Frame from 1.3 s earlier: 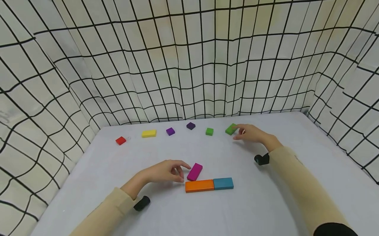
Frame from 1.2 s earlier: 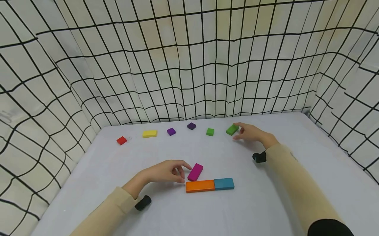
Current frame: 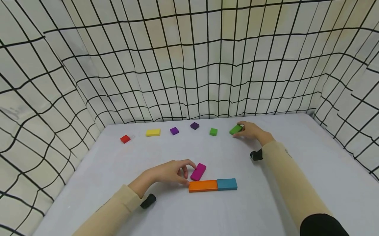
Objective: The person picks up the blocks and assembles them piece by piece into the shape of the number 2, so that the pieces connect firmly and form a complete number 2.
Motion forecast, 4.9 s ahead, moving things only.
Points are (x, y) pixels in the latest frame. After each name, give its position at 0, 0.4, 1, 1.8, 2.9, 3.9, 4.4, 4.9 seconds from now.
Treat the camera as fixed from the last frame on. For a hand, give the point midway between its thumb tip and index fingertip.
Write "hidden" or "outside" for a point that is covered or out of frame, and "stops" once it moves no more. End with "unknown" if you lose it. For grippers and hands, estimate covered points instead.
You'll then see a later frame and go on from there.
long green block: (236, 130) (236, 130) (232, 134) (227, 139) (219, 147) (211, 154) (209, 155) (208, 155)
right hand: (228, 129) (228, 130) (224, 134) (219, 139) (211, 148) (203, 154) (202, 155) (201, 157)

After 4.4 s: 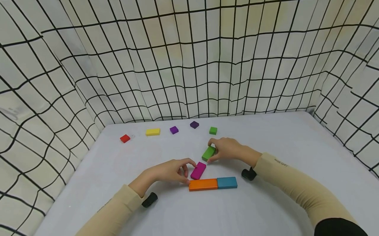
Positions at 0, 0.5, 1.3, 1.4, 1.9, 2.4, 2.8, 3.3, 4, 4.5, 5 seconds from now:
right hand: (201, 154) (200, 156) (200, 154) (201, 154) (202, 153) (201, 154) (201, 154) (201, 154) (202, 153) (205, 140) (208, 129)

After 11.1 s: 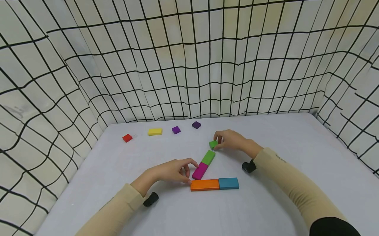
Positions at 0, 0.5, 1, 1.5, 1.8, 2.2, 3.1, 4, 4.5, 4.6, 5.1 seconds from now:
left hand: (187, 175) (187, 175) (187, 175) (187, 175) (187, 175) (187, 175) (187, 175) (187, 175) (182, 161) (180, 156) (179, 136)
right hand: (207, 145) (206, 146) (206, 147) (207, 148) (207, 148) (207, 148) (207, 148) (208, 146) (211, 151) (211, 153) (211, 163)

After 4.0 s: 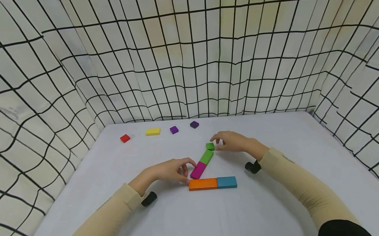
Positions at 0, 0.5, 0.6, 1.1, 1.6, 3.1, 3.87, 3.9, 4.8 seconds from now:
left hand: (186, 175) (180, 161) (178, 156) (177, 136) (181, 127) (185, 123) (188, 125) stops
right hand: (206, 146) (209, 150) (209, 152) (209, 162) (205, 170) stops

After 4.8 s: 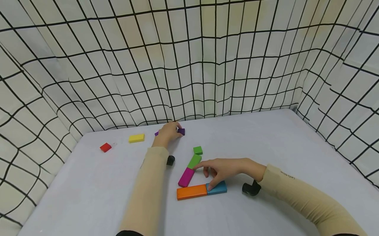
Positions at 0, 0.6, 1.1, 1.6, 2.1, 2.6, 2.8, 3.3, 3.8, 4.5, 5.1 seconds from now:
dark purple square block: (181, 132) (179, 133) (182, 133) (185, 136) (188, 139) (190, 141) (191, 142) (192, 143) stops
left hand: (174, 131) (172, 133) (175, 135) (178, 137) (181, 139) (182, 141) (183, 142) stops

